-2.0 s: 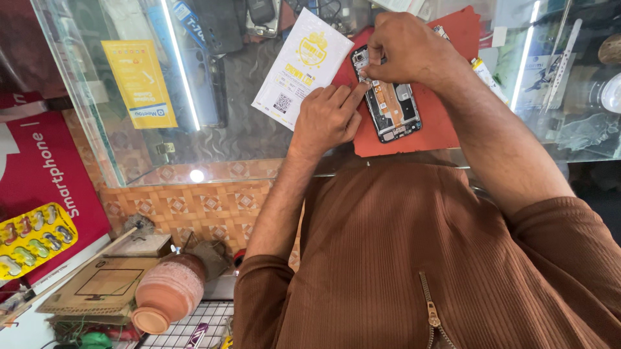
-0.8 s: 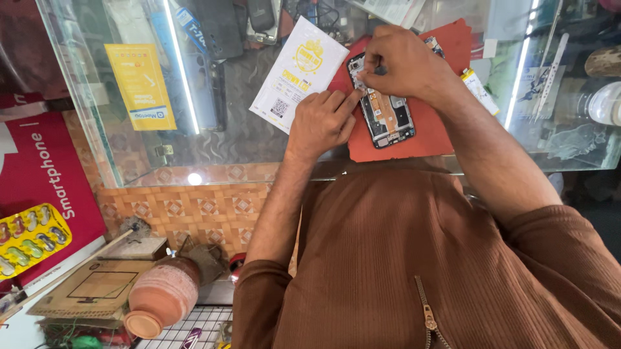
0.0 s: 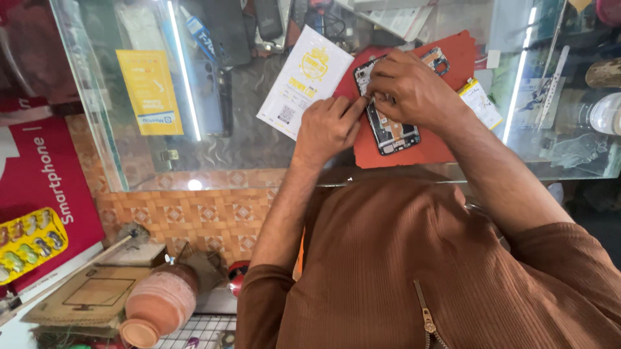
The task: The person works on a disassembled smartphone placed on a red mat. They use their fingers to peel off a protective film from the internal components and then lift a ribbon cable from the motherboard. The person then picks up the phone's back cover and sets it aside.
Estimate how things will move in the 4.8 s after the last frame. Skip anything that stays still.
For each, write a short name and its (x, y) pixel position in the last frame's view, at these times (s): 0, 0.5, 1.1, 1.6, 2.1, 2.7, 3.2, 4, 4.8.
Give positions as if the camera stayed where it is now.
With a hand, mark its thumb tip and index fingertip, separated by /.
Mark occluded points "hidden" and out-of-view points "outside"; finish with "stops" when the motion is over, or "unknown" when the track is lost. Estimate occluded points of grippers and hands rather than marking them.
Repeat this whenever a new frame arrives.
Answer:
white packet with yellow crest: (305, 83) (305, 83) (305, 83) (305, 83) (305, 83) (305, 83) (313, 104) stops
left hand: (357, 121)/(364, 99) (357, 120)/(365, 99) (350, 123)/(359, 105) (351, 126)/(341, 115) (362, 126)/(353, 117) (366, 110)/(358, 114) stops
right hand: (378, 99)/(373, 91) (377, 98)/(374, 91) (371, 113)/(372, 102) (361, 116)/(358, 102) (380, 110)/(370, 96) (390, 111)/(374, 96) (384, 94)/(382, 89) (377, 91)/(382, 85) (375, 92)/(384, 84)

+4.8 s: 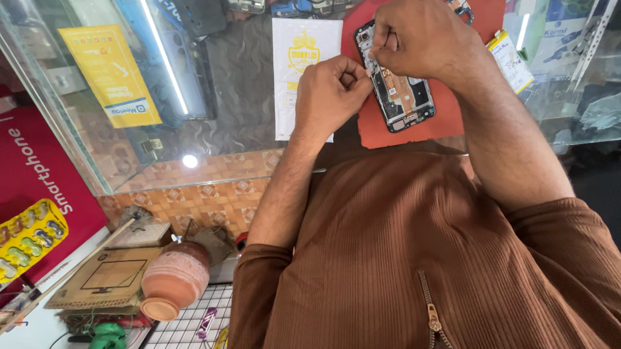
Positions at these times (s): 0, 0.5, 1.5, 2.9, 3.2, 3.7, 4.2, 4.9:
left hand: (364, 78)/(359, 83) (364, 81)/(359, 84) (364, 80)/(362, 87) (361, 72)/(343, 76) stops
right hand: (377, 53)/(388, 43) (378, 56)/(390, 49) (380, 68)/(387, 55) (380, 65)/(390, 52) (379, 65)/(390, 52) (379, 65)/(390, 51) (379, 66)/(389, 49) (388, 56)/(392, 50)

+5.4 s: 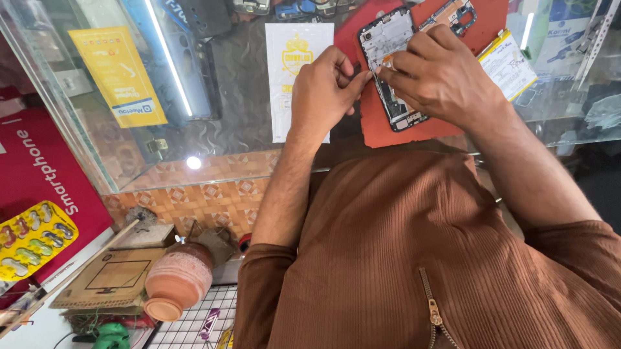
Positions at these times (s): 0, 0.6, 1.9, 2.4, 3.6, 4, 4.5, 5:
opened smartphone chassis: (397, 70) (397, 70) (397, 70) (397, 71) (392, 61) (396, 64) (392, 71) (414, 102)
left hand: (370, 73)/(346, 78) (368, 73)/(344, 78) (366, 75)/(345, 77) (362, 78)/(345, 76) (381, 80)/(364, 40) (369, 67)/(368, 41) (366, 74)/(369, 59) (389, 110)/(393, 66)
right hand: (395, 86)/(383, 71) (401, 89)/(388, 77) (388, 71)/(389, 35) (381, 67)/(387, 12) (385, 113)/(442, 34) (379, 115)/(452, 40) (373, 121)/(438, 51) (407, 110)/(451, 34)

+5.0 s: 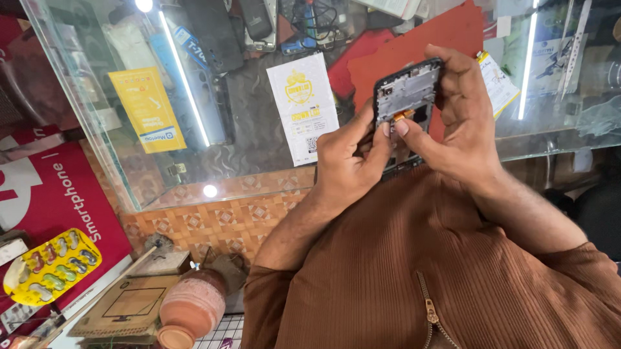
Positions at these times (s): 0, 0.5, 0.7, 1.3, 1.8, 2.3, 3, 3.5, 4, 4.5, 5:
opened smartphone chassis: (405, 116) (408, 130) (409, 126) (421, 121) (420, 118) (410, 135) (411, 138) (406, 140) (403, 139) (369, 115) (368, 111)
phone motherboard with copper shield: hidden hidden hidden hidden hidden hidden hidden hidden hidden (404, 99) (416, 81)
left hand: (384, 125)/(383, 86) (384, 128)/(381, 88) (387, 135)/(384, 97) (392, 147)/(387, 104) (392, 144)/(390, 104) (381, 133)/(379, 90) (381, 136)/(388, 112) (375, 132)/(383, 122) (372, 131)/(377, 132) (343, 99)/(351, 89) (343, 95)/(352, 78)
right hand: (400, 125)/(432, 56) (407, 127)/(435, 55) (399, 131)/(425, 64) (402, 134)/(435, 85) (403, 127)/(434, 86) (432, 138)/(426, 61) (428, 159)/(437, 68) (414, 165)/(439, 73) (410, 164)/(436, 68) (416, 94)/(385, 74) (421, 90)/(412, 72)

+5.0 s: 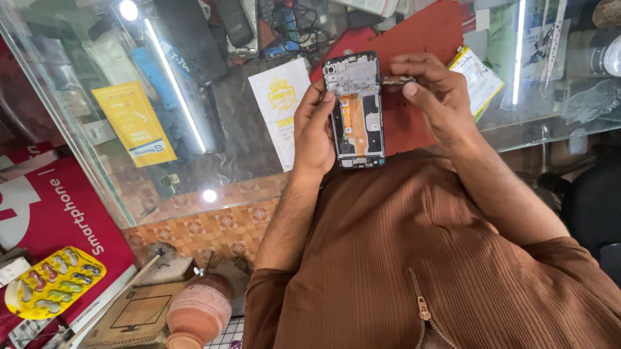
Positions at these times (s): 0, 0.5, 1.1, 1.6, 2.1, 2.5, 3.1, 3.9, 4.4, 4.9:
opened smartphone chassis: (355, 111) (361, 113) (374, 117) (381, 118) (382, 115) (380, 116) (377, 121) (377, 119) (362, 110) (356, 105)
phone motherboard with copper shield: (398, 81) (409, 67) (387, 71) (384, 81) (384, 80) (383, 84) (384, 93) (383, 89) (394, 51) (387, 52)
left hand: (329, 96)/(338, 79) (347, 108)/(344, 79) (359, 111)/(356, 80) (368, 113)/(362, 76) (370, 113)/(364, 75) (353, 104)/(363, 81) (356, 93)/(371, 106) (338, 90)/(366, 95) (322, 85)/(376, 77) (318, 85)/(364, 72)
right hand: (406, 87)/(396, 69) (413, 72)/(419, 59) (404, 75)/(408, 55) (408, 74)/(404, 67) (405, 71)/(405, 63) (406, 74)/(405, 70) (408, 82)/(408, 73) (403, 80)/(403, 69) (414, 59)/(421, 42) (399, 80)/(405, 59)

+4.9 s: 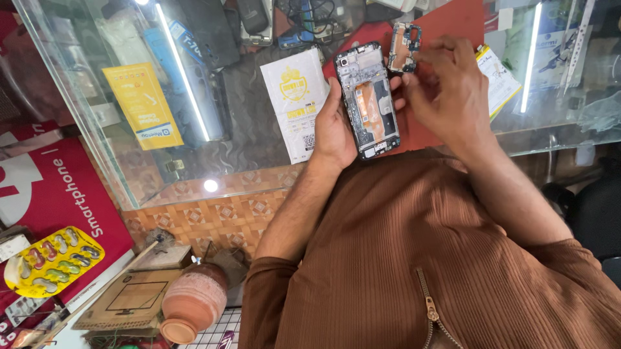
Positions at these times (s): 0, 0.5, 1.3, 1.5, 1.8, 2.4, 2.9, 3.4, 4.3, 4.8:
opened smartphone chassis: (368, 101) (370, 100) (373, 96) (372, 96) (374, 96) (377, 83) (376, 85) (376, 86) (377, 97) (377, 98)
phone motherboard with copper shield: (404, 47) (395, 48) (395, 48) (395, 48) (395, 48) (395, 48) (395, 48) (395, 48) (395, 48) (395, 67)
left hand: (331, 78)/(378, 68) (336, 83)/(366, 76) (342, 81)/(368, 62) (339, 83)/(366, 58) (342, 84)/(364, 61) (377, 107)/(346, 45) (371, 108)/(341, 52) (372, 91)/(334, 42) (381, 118)/(350, 53) (386, 127)/(355, 49)
right hand: (413, 77)/(421, 56) (375, 109)/(369, 85) (370, 164)/(384, 116) (376, 156)/(386, 119) (382, 151)/(388, 116) (395, 138)/(397, 106) (391, 141)/(394, 107) (398, 138)/(402, 94) (409, 79)/(408, 30) (422, 71)/(416, 59)

